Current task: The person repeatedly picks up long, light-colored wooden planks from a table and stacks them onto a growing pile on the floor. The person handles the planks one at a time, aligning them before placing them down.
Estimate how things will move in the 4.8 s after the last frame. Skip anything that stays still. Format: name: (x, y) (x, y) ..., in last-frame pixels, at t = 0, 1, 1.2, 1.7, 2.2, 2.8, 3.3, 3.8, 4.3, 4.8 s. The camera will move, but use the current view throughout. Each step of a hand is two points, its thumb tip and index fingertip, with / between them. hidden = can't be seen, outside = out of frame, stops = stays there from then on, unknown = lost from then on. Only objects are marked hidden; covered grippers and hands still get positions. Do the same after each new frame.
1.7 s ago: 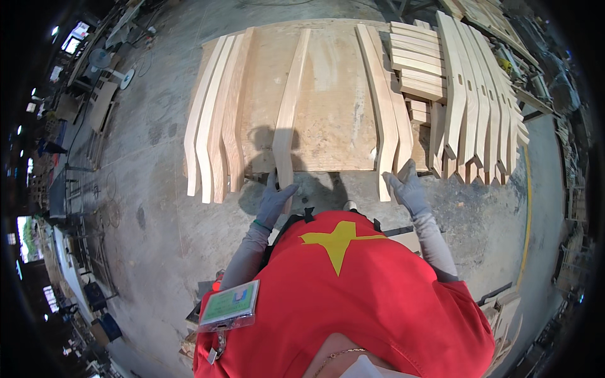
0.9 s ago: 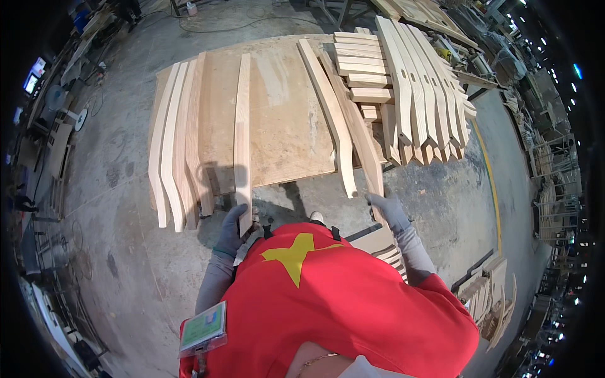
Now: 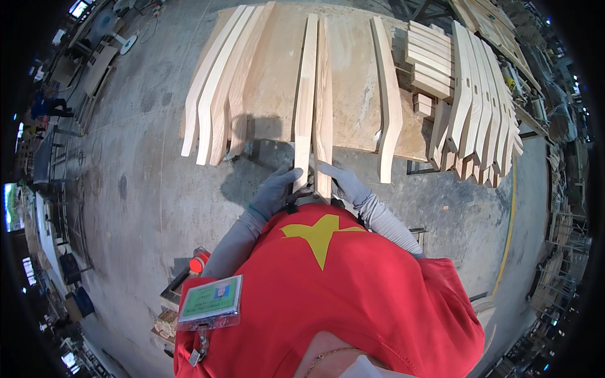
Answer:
pale curved wooden plank with slot: (304, 104) (304, 99) (292, 104) (299, 99) (301, 97) (301, 100) (300, 104) (314, 88) (312, 101) (313, 125)
tan curved wooden plank with slot: (324, 106) (320, 100) (306, 102) (317, 96) (318, 95) (331, 103) (329, 103) (331, 85) (328, 92) (332, 121)
left hand: (296, 171)/(303, 165) (303, 183)/(303, 170) (297, 190)/(298, 173) (306, 183)/(320, 179) (310, 179)/(320, 179) (310, 183)/(307, 173) (305, 189)/(303, 165) (311, 192)/(310, 167) (286, 178)/(292, 163) (321, 186)/(328, 180)
right hand: (322, 164)/(312, 162) (317, 163)/(302, 162) (314, 172)/(303, 164) (322, 173)/(312, 169) (321, 175)/(312, 173) (317, 181)/(324, 166) (315, 181)/(322, 167) (302, 116)/(336, 93) (308, 112)/(332, 92) (330, 192)/(340, 179)

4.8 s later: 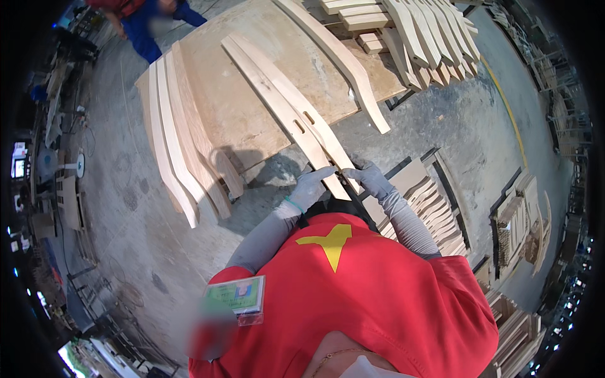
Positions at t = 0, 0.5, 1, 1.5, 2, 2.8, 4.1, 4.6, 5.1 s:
pale curved wooden plank with slot: (288, 123) (282, 112) (285, 100) (356, 17) (367, 21) (375, 12) stops
tan curved wooden plank with slot: (302, 109) (297, 102) (304, 87) (374, 12) (377, 14) (391, 12) stops
left hand: (331, 171)/(334, 162) (329, 170)/(334, 165) (276, 207)/(267, 187) (252, 213)/(249, 201) (310, 185)/(294, 173) (326, 129)/(323, 109) (410, 253)/(416, 243) (397, 276)/(394, 267) (384, 272)/(383, 265)
right hand: (342, 172)/(343, 154) (324, 152)/(340, 121) (278, 100)/(288, 77) outside (351, 3)/outside (414, 195)/(414, 188) (393, 317)/(396, 317) (407, 284)/(415, 285) (407, 269)/(416, 268)

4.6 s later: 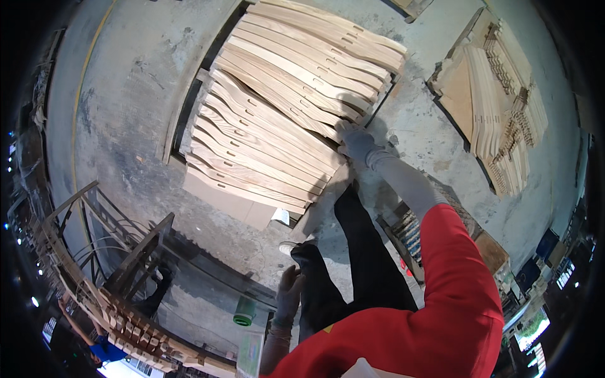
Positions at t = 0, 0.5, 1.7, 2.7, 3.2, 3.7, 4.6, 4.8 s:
pair of curved wooden planks: (279, 96) (276, 99) (271, 198) outside (233, 361) (206, 374) stops
whitish curved wooden plank: hidden hidden hidden (342, 250) (211, 318) (174, 353) (226, 366) (224, 368)
grainy curved wooden plank: hidden hidden hidden hidden outside outside (215, 363) (218, 373)
left hand: (302, 278)/(295, 266) (313, 259)/(308, 251) (275, 254)/(271, 240) outside (218, 370)/(226, 374) outside/(192, 373) (217, 367)/(221, 363) (220, 374)/(223, 371)
right hand: (339, 150)/(338, 124) (318, 134)/(312, 113) (305, 104)/(316, 84) (319, 268)/(320, 253) (270, 353)/(266, 321) outside/(189, 366) (234, 362)/(230, 351) (230, 365)/(227, 357)

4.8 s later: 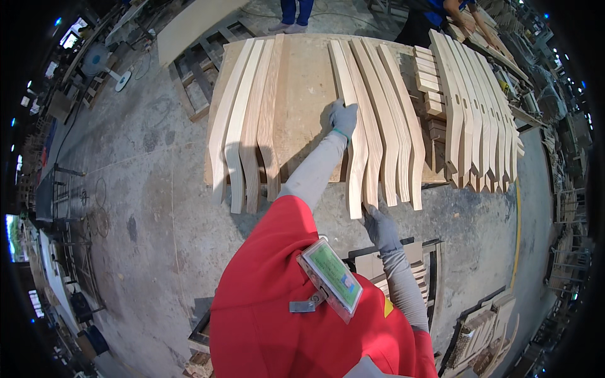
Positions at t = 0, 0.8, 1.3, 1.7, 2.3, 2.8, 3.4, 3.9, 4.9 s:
grainy curved wooden plank: (370, 125) (378, 128) (376, 124) (389, 128) (319, 160) (327, 168) (328, 165) (323, 155) (413, 209)
reddish curved wooden plank: (252, 121) (252, 121) (263, 110) (301, 119) (302, 160) (301, 172) (301, 164) (305, 152) (400, 210)
left hand: (357, 105)/(349, 103) (271, 192)/(258, 176) (262, 168)/(261, 164) (280, 182)/(288, 181) (301, 225)/(310, 221) (304, 237)/(313, 232) (313, 237)/(322, 228) (308, 228)/(313, 212) (349, 203)/(360, 185)
right hand: (373, 209)/(372, 196) (372, 242)/(370, 232) (368, 188)/(383, 174) (381, 172)/(387, 165) (315, 224)/(311, 214) (327, 229)/(317, 223) (316, 232)/(319, 219) (314, 208)/(329, 190) (398, 242)/(411, 202)

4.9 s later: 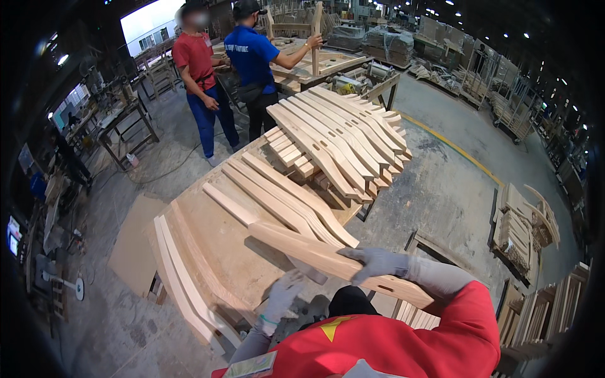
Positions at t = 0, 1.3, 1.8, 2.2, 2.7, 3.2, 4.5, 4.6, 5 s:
whitish curved wooden plank: (241, 215) (241, 215) (241, 215) (277, 227) stops
grainy curved wooden plank: (338, 257) (323, 106) (328, 104) stops
reddish curved wooden plank: (331, 266) (321, 113) (328, 110) stops
left hand: (303, 289)/(300, 272) (263, 256)/(251, 251) (269, 253)/(255, 245) (275, 243)/(264, 233) (271, 229)/(269, 220) (370, 278)/(362, 255) (382, 349)/(377, 338) (380, 348)/(373, 338) (387, 352)/(379, 341)
right hand: (353, 283)/(340, 250) (333, 117)/(319, 103) (372, 178)/(368, 163) (407, 291)/(413, 280) (401, 351)/(408, 344) (397, 375)/(402, 371) (462, 352)/(474, 350) (463, 352)/(474, 350) (457, 352)/(460, 353)

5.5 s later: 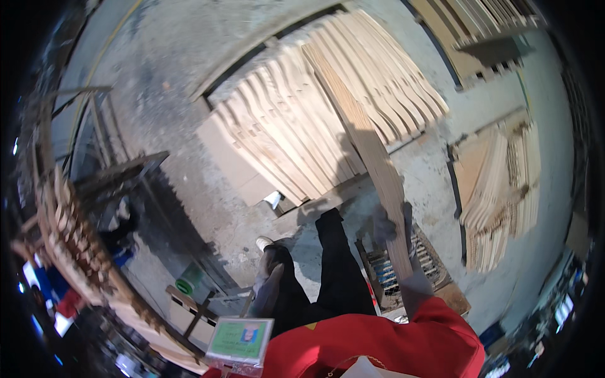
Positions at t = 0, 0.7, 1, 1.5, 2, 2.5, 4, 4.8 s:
reddish curved wooden plank: (179, 355) (179, 355) (179, 355) (179, 353) (187, 358) (184, 355) (164, 338) (98, 311)
reddish grainy curved wooden plank: (369, 146) (155, 333) (172, 339) (163, 341) (170, 348) (173, 348) (155, 335) (91, 308)
left hand: (281, 267)/(271, 254) (185, 342)/(175, 323) (175, 338)/(174, 328) (192, 346)/(194, 355) (208, 356)/(206, 354) (207, 353)/(199, 343) (169, 348)/(166, 333) (117, 340)/(110, 326)
right hand: (410, 198)/(384, 213) (197, 326)/(233, 337) (188, 342)/(194, 334) (182, 341)/(183, 331) (189, 348)/(192, 343) (201, 350)/(201, 341) (175, 342)/(156, 333) (95, 303)/(85, 300)

